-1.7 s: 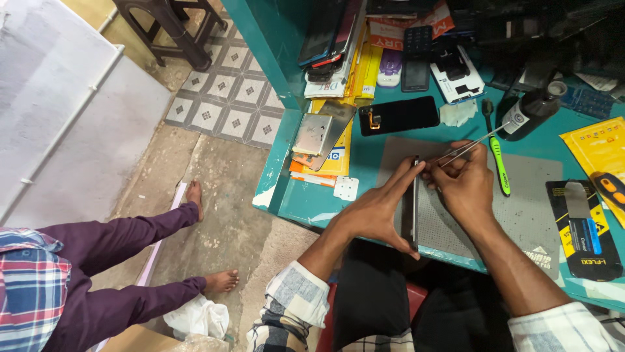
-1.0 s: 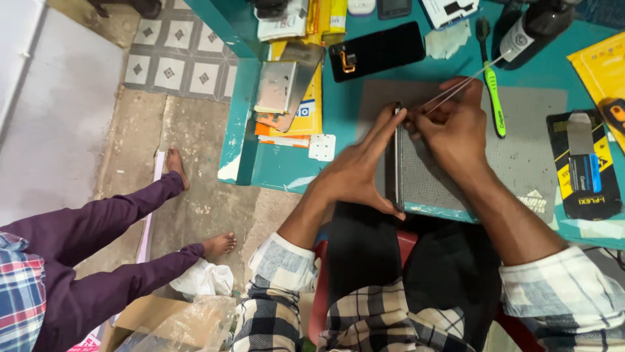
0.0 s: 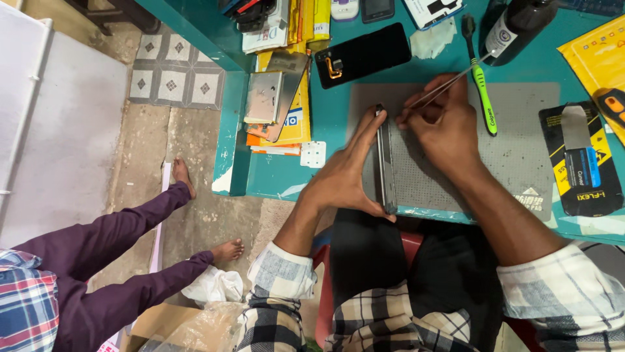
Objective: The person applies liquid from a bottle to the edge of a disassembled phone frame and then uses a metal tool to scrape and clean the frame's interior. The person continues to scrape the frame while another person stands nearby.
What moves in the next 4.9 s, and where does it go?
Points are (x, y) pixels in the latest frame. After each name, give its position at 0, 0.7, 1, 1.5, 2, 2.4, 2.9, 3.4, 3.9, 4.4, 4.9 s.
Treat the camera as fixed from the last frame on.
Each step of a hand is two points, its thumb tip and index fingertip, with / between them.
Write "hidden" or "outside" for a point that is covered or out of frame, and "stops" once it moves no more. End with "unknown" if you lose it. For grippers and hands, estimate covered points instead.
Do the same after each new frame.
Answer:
metal tweezers: (445, 86) (440, 89) (438, 86) (438, 84) (436, 88) (437, 86) (440, 84) (437, 87) (431, 92) (430, 94) (427, 97)

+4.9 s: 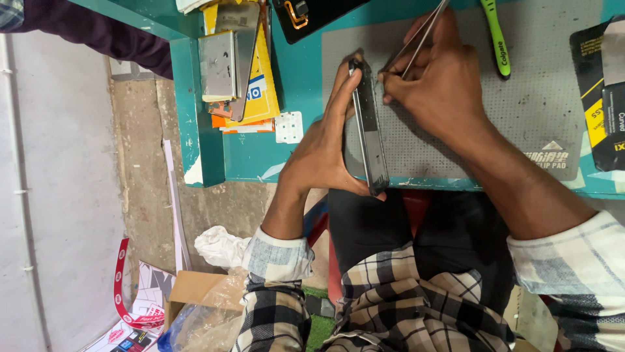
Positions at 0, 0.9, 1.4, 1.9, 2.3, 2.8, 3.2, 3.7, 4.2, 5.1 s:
metal tweezers: (419, 35) (417, 36) (415, 39) (430, 35) (436, 37) (433, 28) (437, 24) (431, 32) (432, 35) (428, 12)
left hand: (381, 200)/(353, 70) (381, 198)/(351, 70) (381, 198)/(353, 67) (383, 199)/(357, 70) (381, 198)/(353, 72) (379, 196)/(354, 67) (380, 195)/(354, 67) (376, 191)/(355, 67) (380, 194)/(356, 66) (378, 185)/(347, 55)
right hand: (389, 70)/(412, 36) (387, 69)/(411, 34) (387, 73)/(407, 40) (391, 79)/(410, 44) (391, 77)/(412, 44) (387, 74)/(412, 42) (388, 72)/(413, 41) (389, 78)/(410, 48) (390, 80)/(410, 49) (387, 72)/(404, 35)

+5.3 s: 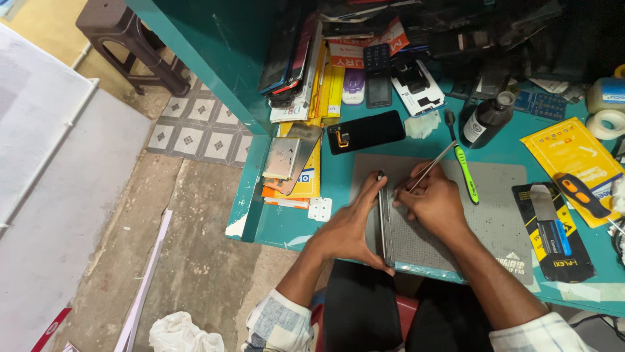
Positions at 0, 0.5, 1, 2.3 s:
metal tweezers: (430, 167) (429, 166) (434, 167) (441, 180)
right hand: (400, 192)/(413, 174) (401, 189)/(415, 171) (402, 187)/(419, 171) (410, 198)/(427, 181)

